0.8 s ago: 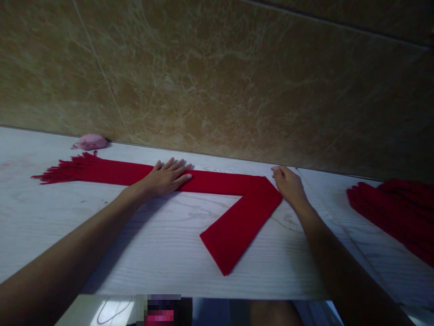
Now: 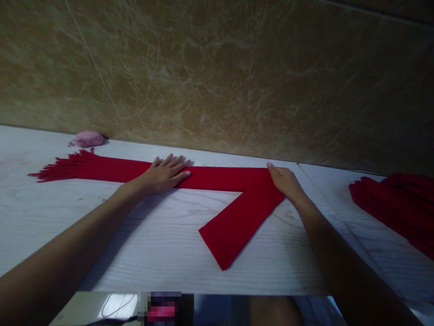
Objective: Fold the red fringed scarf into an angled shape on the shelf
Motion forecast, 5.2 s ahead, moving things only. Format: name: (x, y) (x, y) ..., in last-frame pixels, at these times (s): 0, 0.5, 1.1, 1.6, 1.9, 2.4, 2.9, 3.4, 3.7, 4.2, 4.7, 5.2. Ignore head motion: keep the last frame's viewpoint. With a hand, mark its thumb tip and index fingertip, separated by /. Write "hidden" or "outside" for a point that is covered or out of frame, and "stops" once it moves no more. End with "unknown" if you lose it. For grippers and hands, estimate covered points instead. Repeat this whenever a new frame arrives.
left hand: (186, 173)/(190, 162) (187, 174)/(190, 162) (185, 175)/(191, 164) (189, 174)/(190, 162) (216, 181)/(220, 167) (214, 188)/(221, 173) (230, 186)/(232, 170) (219, 183)/(224, 182) (222, 187)/(226, 187) stops
right hand: (266, 164)/(268, 181) (269, 166)/(270, 182) (250, 176)/(249, 168) (251, 175)/(251, 168) (233, 177)/(229, 164) (226, 188)/(225, 172) (243, 174)/(237, 164) (235, 182)/(229, 178) (234, 190)/(232, 187) (235, 186)/(233, 188) (236, 183)/(235, 186) (235, 188)/(234, 189)

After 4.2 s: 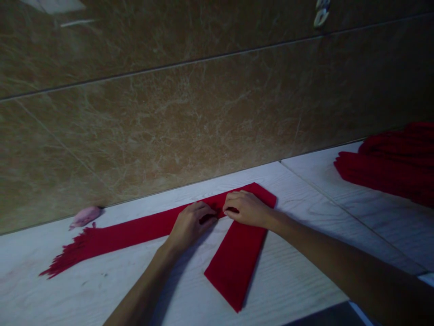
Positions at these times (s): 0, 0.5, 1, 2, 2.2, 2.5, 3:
left hand: (215, 218)/(217, 215) (215, 216)/(216, 215) (217, 218)/(217, 217) (215, 208)/(215, 194) (218, 214)/(216, 197) (218, 217)/(217, 199) (213, 212)/(215, 196)
right hand: (225, 211)/(224, 214) (225, 208)/(225, 212) (226, 214)/(225, 214) (222, 206)/(214, 194) (222, 214)/(217, 196) (222, 220)/(217, 198) (224, 210)/(217, 198)

